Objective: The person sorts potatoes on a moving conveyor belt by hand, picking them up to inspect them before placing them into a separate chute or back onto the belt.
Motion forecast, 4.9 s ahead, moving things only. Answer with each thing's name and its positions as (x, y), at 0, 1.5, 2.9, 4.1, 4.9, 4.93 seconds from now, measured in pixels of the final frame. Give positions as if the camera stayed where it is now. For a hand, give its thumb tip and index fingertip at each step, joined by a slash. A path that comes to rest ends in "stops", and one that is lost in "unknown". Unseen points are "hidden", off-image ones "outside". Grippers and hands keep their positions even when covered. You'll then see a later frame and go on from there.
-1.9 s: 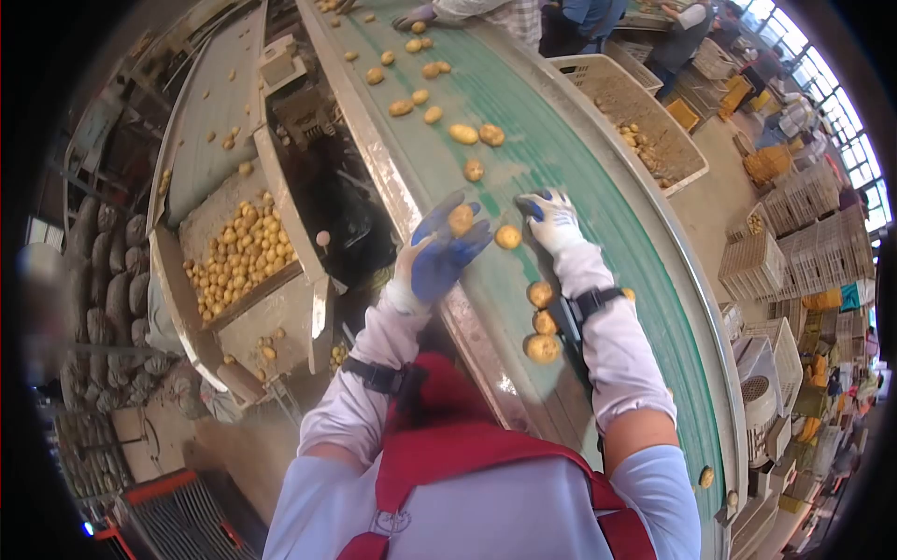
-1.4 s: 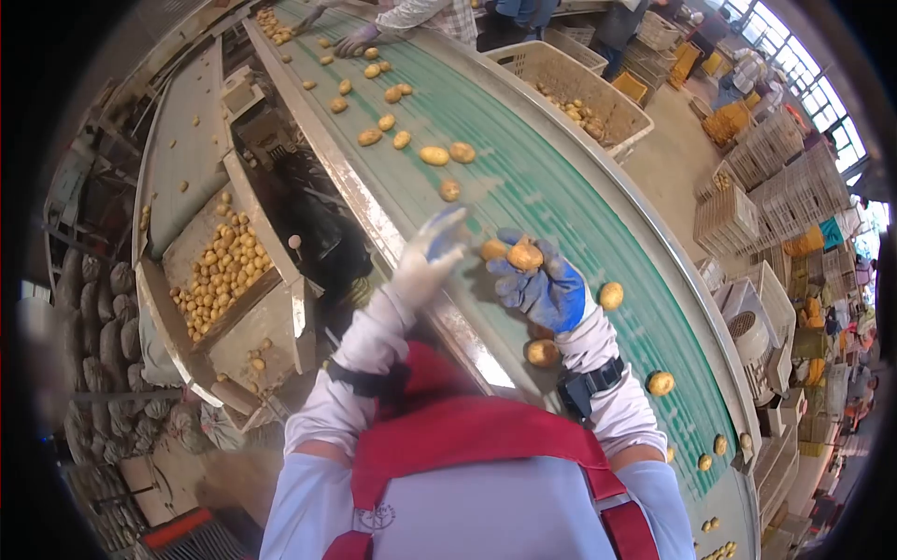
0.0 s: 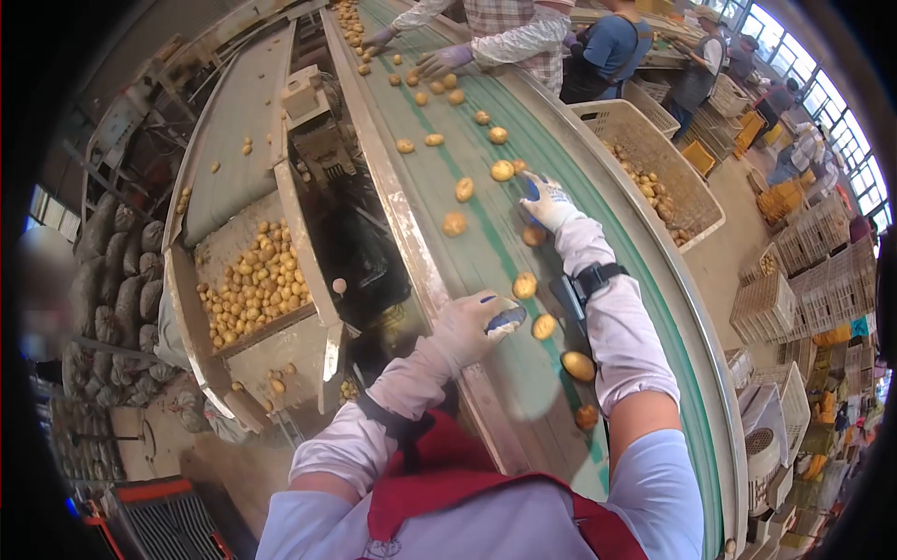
handful of small potatoes: hidden hidden hidden (465, 376) (440, 425) (441, 412)
left hand: (507, 327)/(512, 306) (348, 495)/(358, 483) (488, 389)/(491, 365) (495, 394)/(496, 379) (465, 438)/(463, 403) (466, 423)/(459, 388)
right hand: (518, 203)/(519, 173) outside/(463, 556) (513, 334)/(504, 315) (530, 323)/(527, 293) (481, 386)/(472, 350) (475, 376)/(467, 340)

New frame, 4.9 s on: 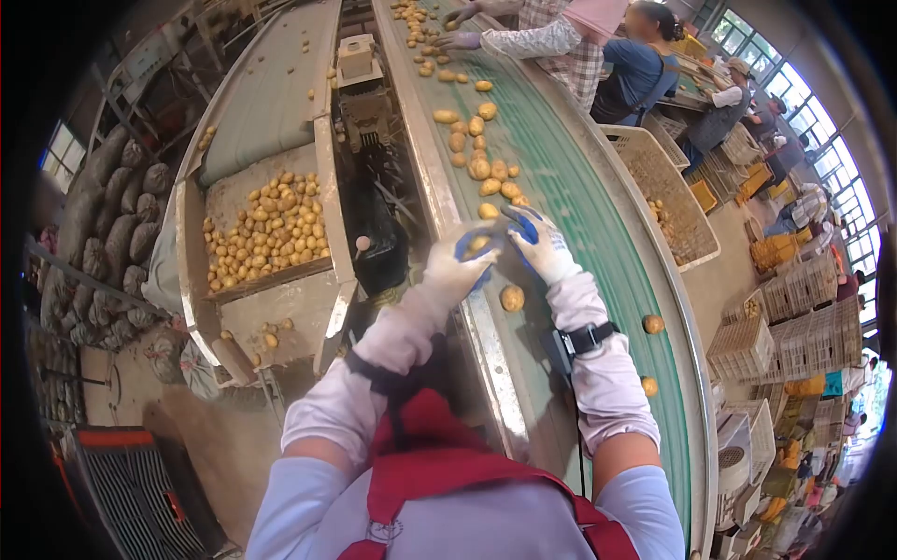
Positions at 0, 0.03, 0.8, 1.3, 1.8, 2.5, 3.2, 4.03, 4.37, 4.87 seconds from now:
handful of small potatoes: (478, 244) (480, 237) (518, 232) (446, 394) (358, 443) hidden hidden hidden hidden hidden
handful of small potatoes: hidden hidden hidden hidden hidden hidden hidden (529, 373) (528, 400) (510, 348)
left hand: (496, 252)/(497, 231) (497, 245)/(495, 222) (509, 247)/(509, 225) (444, 375)/(469, 364) (338, 424)/(359, 410) (479, 359)/(485, 319) (511, 273)/(514, 259) (521, 365)/(542, 343) (534, 397)/(541, 367) (517, 331)/(535, 321)
right hand: (508, 236)/(506, 210) (504, 232)/(502, 206) (526, 212)/(528, 194) (507, 283)/(499, 260) (394, 463)/(368, 426) (528, 399)/(531, 367) (554, 280)/(554, 259) (519, 317)/(508, 293) (545, 401)/(546, 367) (561, 361)/(558, 329)

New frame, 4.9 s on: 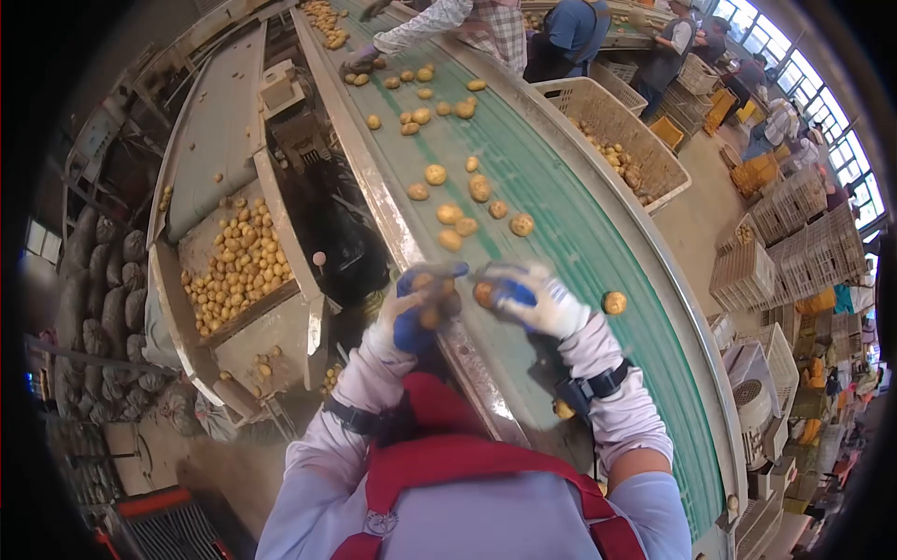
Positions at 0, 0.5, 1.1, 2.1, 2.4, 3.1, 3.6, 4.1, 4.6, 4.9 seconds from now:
handful of small potatoes: (433, 300) (473, 299) (456, 282) (307, 423) hidden hidden hidden hidden hidden hidden
handful of small potatoes: hidden hidden hidden hidden hidden hidden hidden hidden (338, 419) (306, 410)
left hand: (430, 279)/(457, 270) (487, 300)/(486, 278) (480, 295)/(474, 270) (287, 421)/(299, 407) (328, 403)/(338, 402) (572, 292)/(580, 287) (589, 269)/(596, 261) (527, 312)/(563, 311) (312, 405)/(328, 401) (295, 408)/(305, 402)
right hand: (497, 306)/(487, 276) (474, 209)/(468, 183) (556, 320)/(559, 293) (485, 322)/(486, 284) (505, 296)/(503, 267) (615, 307)/(624, 283) (632, 353)/(645, 325) (552, 367)/(557, 326) (407, 431)/(378, 396) (465, 434)/(447, 403)

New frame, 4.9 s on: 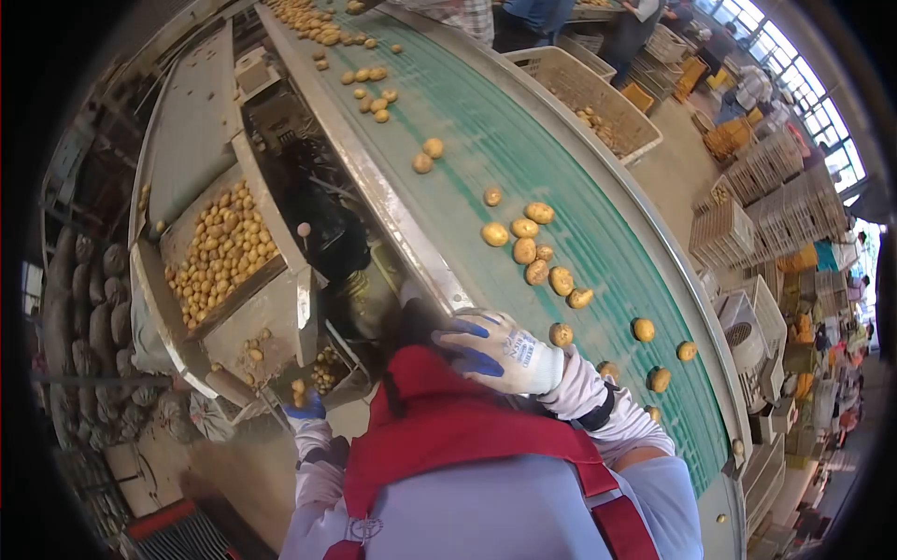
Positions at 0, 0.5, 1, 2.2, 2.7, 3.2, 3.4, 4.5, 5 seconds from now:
handful of small potatoes: hidden hidden (564, 280) hidden (440, 301) (317, 390) (298, 394) hidden hidden
left hand: (287, 392)/(297, 385) (503, 271)/(518, 241) (558, 292)/(562, 283) (456, 217)/(467, 205) (412, 291)/(441, 272) (292, 389)/(302, 371) (285, 392)/(286, 386) (525, 224)/(533, 214) (447, 198)/(449, 175)
right hand: (464, 372)/(442, 339) (561, 317)/(574, 285) (607, 338)/(605, 321) (500, 281)/(488, 263) (460, 326)/(449, 284) (402, 388)/(367, 360) (443, 366)/(419, 337) (571, 304)/(560, 280) (547, 329)/(530, 307)

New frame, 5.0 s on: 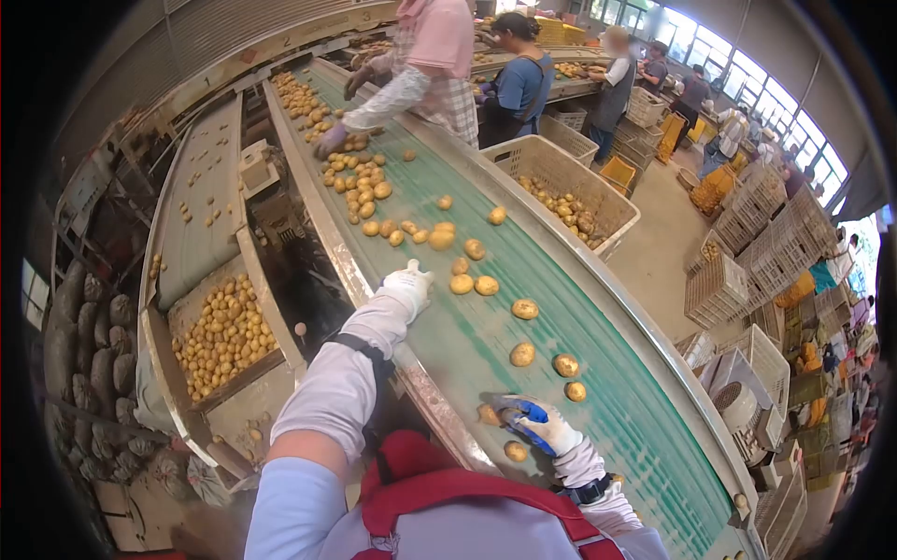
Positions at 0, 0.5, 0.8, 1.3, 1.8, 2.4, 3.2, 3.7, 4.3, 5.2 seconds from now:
left hand: (426, 304)/(428, 282) (417, 401)/(426, 384) (302, 457)/(312, 451) (351, 402)/(356, 383) (507, 438)/(524, 415) (463, 374)/(470, 347) (418, 354)/(425, 338) (472, 387)/(483, 372) (319, 438)/(340, 428) (383, 372)/(385, 352)
right hand: (512, 423)/(497, 403) (419, 433)/(398, 408) (422, 450)/(402, 425) (527, 438)/(520, 405) (561, 410)/(559, 379) (524, 359)/(515, 331) (474, 335)/(472, 319) (574, 303)/(559, 289) (480, 326)/(467, 307) (495, 390)/(487, 375)

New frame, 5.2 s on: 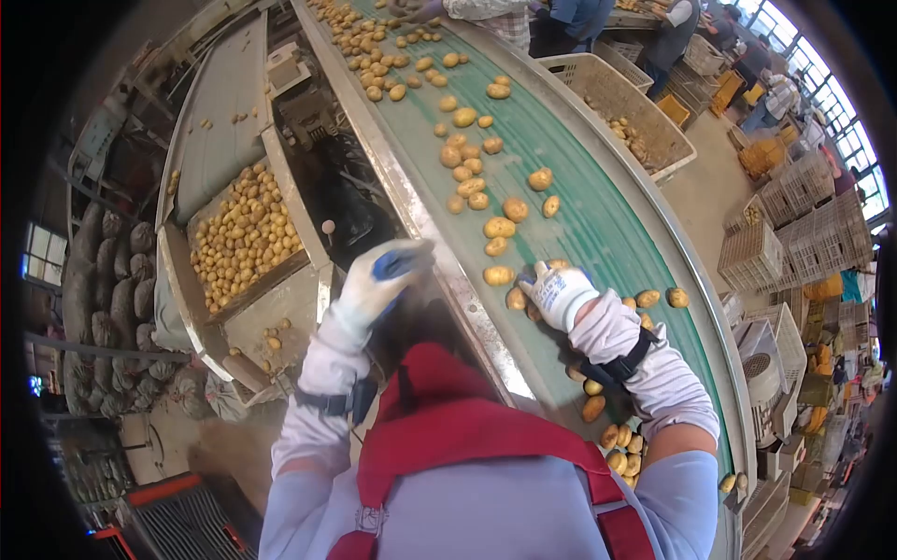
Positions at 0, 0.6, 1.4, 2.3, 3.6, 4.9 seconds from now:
left hand: (419, 269)/(422, 247) (489, 228)/(500, 213) (514, 235)/(521, 224) (474, 255)/(512, 241) (448, 249)/(452, 225) (516, 267)/(556, 271)
right hand: (536, 303)/(528, 285) (605, 341)/(588, 316) (550, 222)/(552, 199) (498, 294)/(495, 257) (494, 293)/(482, 272) (654, 283)/(653, 262)

